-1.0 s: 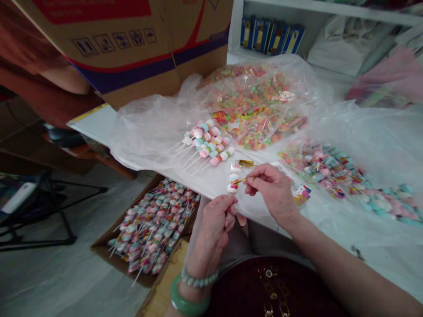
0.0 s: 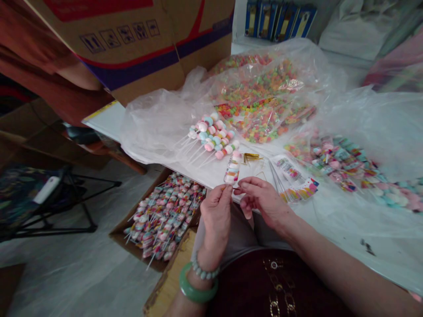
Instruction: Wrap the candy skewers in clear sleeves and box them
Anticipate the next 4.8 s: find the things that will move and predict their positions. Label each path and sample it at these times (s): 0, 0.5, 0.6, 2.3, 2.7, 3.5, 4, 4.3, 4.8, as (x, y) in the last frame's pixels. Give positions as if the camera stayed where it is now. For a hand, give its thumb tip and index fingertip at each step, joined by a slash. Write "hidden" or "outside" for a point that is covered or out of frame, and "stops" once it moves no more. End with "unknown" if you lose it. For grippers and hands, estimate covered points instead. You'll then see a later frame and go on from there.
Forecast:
sleeved marshmallow skewer: (232, 172) (240, 174) (240, 175) (281, 258) (279, 193) hidden hidden hidden (260, 209)
gold twist tie: (235, 188) hidden hidden hidden hidden hidden hidden hidden (275, 219)
right hand: (241, 189)/(240, 188) (242, 197)/(241, 203) (242, 197)/(241, 202) unknown

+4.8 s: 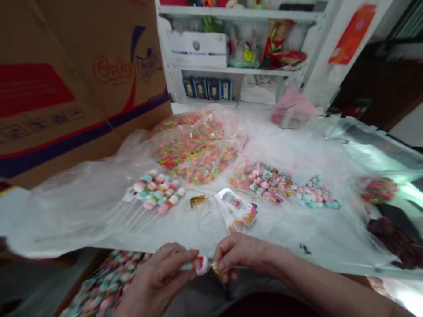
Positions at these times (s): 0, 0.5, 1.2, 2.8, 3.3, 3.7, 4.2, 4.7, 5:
sleeved marshmallow skewer: (196, 265) (266, 188) hidden hidden hidden hidden hidden hidden hidden
clear printed sleeve: (236, 205) (236, 205) (237, 200) hidden hidden hidden (166, 245) (161, 251) (138, 262)
pastel marshmallow skewer: hidden hidden hidden hidden hidden hidden (178, 222) (185, 228) (175, 251)
left hand: (197, 268)/(202, 258) (197, 253)/(200, 248) (199, 253)/(203, 252) unknown
right hand: (216, 270)/(215, 269) (267, 187)/(268, 182) (244, 204)/(242, 196) unknown

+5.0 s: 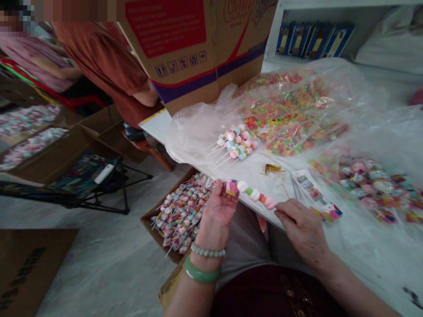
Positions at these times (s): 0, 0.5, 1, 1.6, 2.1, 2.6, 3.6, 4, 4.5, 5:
clear printed sleeve: (223, 187) (223, 186) (223, 187) (230, 189) (230, 188) (234, 188) (245, 187) (245, 186) (249, 187) (242, 187)
pastel marshmallow skewer: (255, 195) (254, 199) (254, 197) (255, 199) (251, 207) (250, 198) (251, 191) (251, 192) (252, 190) (244, 189)
left hand: (221, 181)/(223, 182) (220, 179)/(221, 183) (225, 181)/(225, 186) (233, 183)/(230, 186) (238, 185)/(234, 186) (242, 185)/(242, 185) (247, 185)/(247, 185) (249, 184)/(249, 183) (260, 191)/(257, 188) (249, 186)/(248, 184)
right hand: (279, 211)/(275, 216) (275, 214)/(272, 218) (275, 211)/(272, 216) (275, 211)/(271, 214) (272, 221)/(269, 229) (269, 214)/(267, 219) (272, 209)/(269, 215) (270, 212)/(275, 214) (271, 206)/(271, 208) (270, 210)/(266, 215)

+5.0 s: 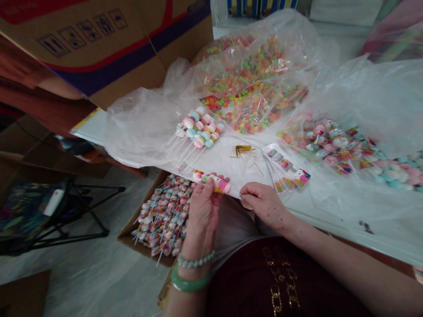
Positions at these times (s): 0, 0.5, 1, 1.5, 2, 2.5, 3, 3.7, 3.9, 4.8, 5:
clear printed sleeve: (209, 180) (219, 178) (208, 181) (221, 171) (243, 166) (235, 165) (238, 165) (256, 184) (250, 231) (248, 170) (248, 156)
pastel marshmallow skewer: (212, 181) (221, 180) (209, 182) (222, 173) (242, 167) (235, 167) (238, 167) (255, 185) (249, 231) (248, 171) (247, 158)
gold twist tie: hidden hidden hidden hidden hidden (245, 176) (235, 183) hidden hidden hidden hidden
left hand: (216, 177)/(216, 175) (239, 186)/(235, 186) (227, 180)/(229, 185) (240, 183)/(242, 178) (241, 185)/(242, 192) (237, 182)/(235, 192) (238, 186)/(243, 192) (242, 197)/(244, 210) (239, 214)/(233, 232) (247, 220)/(240, 232) (246, 189)/(249, 190)
right hand: (243, 195)/(240, 201) (245, 193)/(237, 184) (234, 196)/(228, 192) (241, 188)/(240, 189) (252, 165)/(253, 166) (249, 178)/(246, 181) (242, 188)/(231, 188) (240, 207)/(233, 193) (238, 232)/(240, 228) (260, 221)/(260, 227) (250, 177)/(246, 185)

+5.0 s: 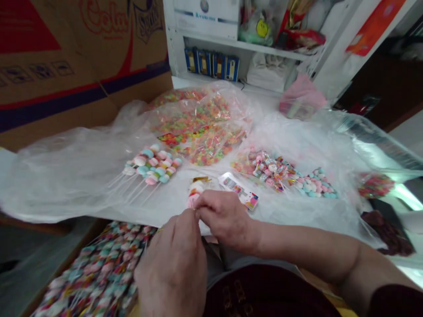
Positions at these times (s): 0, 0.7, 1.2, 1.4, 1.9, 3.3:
clear printed sleeve: (196, 194) (202, 244) hidden hidden hidden hidden
pastel marshmallow skewer: (195, 195) (205, 244) (273, 163) hidden hidden hidden
bunch of wrapped candy skewers: (272, 171) (272, 171) (271, 168) (264, 167) (270, 165) (265, 169)
left hand: (193, 225)/(197, 226) (213, 250)/(217, 251) (249, 169)/(247, 174) (263, 164)/(261, 170) (291, 193)/(293, 200) (282, 178)/(283, 180)
right hand: (197, 213)/(195, 221) (218, 242)/(220, 255) (275, 176)/(280, 175) (278, 173)/(276, 176) (290, 158)/(285, 159) (278, 180)/(278, 177)

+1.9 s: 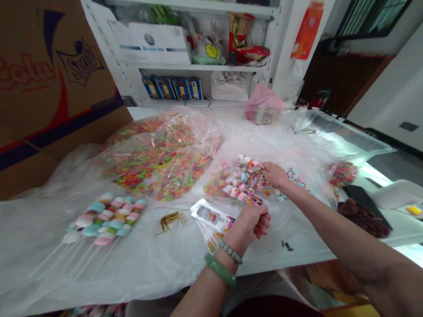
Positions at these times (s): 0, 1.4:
left hand: (267, 210)/(270, 219) (256, 195)/(258, 198)
right hand: (262, 171)/(258, 172) (252, 198)/(253, 195)

